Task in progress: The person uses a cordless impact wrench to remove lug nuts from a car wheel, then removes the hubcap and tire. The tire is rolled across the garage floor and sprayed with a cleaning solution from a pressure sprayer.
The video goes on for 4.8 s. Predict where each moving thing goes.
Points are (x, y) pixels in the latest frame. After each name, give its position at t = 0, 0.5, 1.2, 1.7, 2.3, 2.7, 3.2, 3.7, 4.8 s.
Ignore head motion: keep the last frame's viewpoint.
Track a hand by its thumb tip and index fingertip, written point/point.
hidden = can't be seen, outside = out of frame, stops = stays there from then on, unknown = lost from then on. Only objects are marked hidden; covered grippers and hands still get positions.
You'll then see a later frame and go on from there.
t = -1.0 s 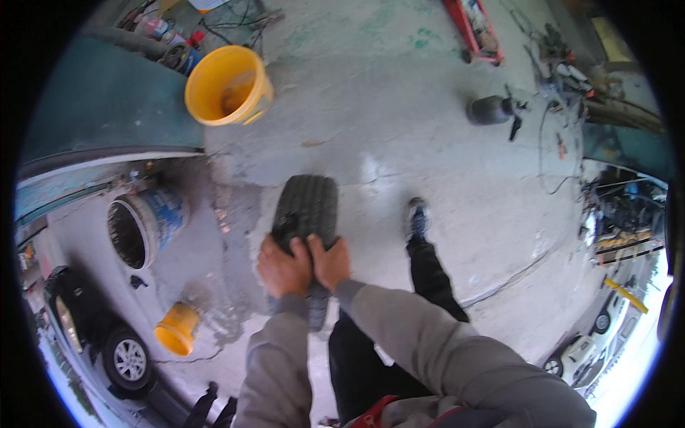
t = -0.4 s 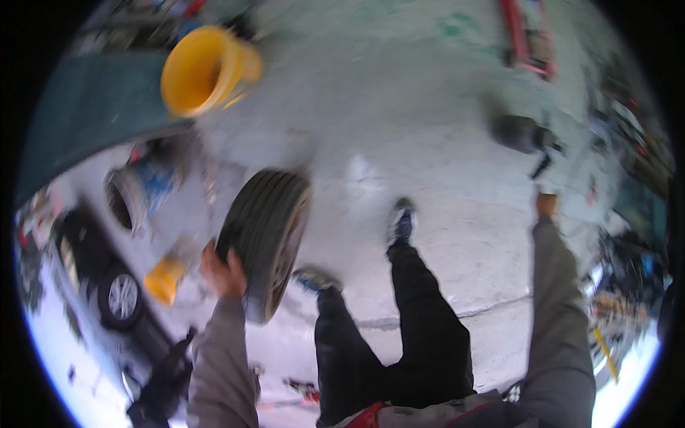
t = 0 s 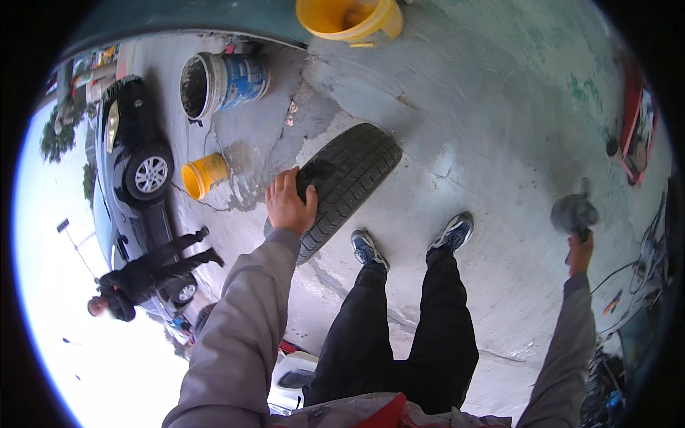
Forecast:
black car tire: (340, 182) (320, 209) (309, 222) (302, 229) (294, 229) (295, 239) stops
gray pump pressure sprayer: (574, 213) (453, 211) (444, 192) (440, 192) (402, 203) (350, 190) (321, 168) (331, 161) (337, 156)
left hand: (310, 188)/(296, 167) (318, 209)/(298, 191) (312, 225)/(291, 205) (300, 235)/(281, 216) (272, 246)/(258, 228) (278, 260)/(263, 261) (286, 265)/(274, 274) (273, 258)/(263, 270) (259, 263)/(257, 265)
right hand: (574, 232)/(575, 230) (497, 218)/(501, 216) (481, 188)/(490, 187) (470, 200)/(476, 189) (421, 221)/(426, 209) (354, 187)/(363, 177) (340, 162)/(348, 154) (345, 146)/(348, 142) (319, 132)/(331, 128)

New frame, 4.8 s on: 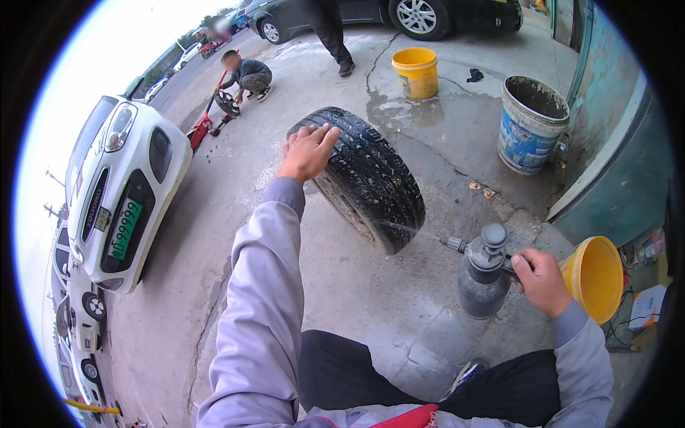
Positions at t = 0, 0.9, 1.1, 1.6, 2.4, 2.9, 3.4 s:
black car tire: (360, 180) (370, 190) (370, 190) (366, 191) (370, 191) stops
gray pump pressure sprayer: (485, 276) (505, 291) (508, 268) (527, 298) (555, 273) (531, 293) (523, 298)
left hand: (336, 131)/(326, 125) (357, 155)/(343, 139) (362, 161)/(347, 141) (371, 165)/(352, 142) (369, 159)/(351, 137) (354, 160)/(338, 139) (353, 158)/(337, 139)
right hand: (514, 259)/(513, 272) (525, 258)/(529, 276) (529, 254)/(532, 269) (553, 305)/(555, 287) (608, 254)/(612, 243) (624, 255)/(627, 251) (557, 299)/(563, 292)

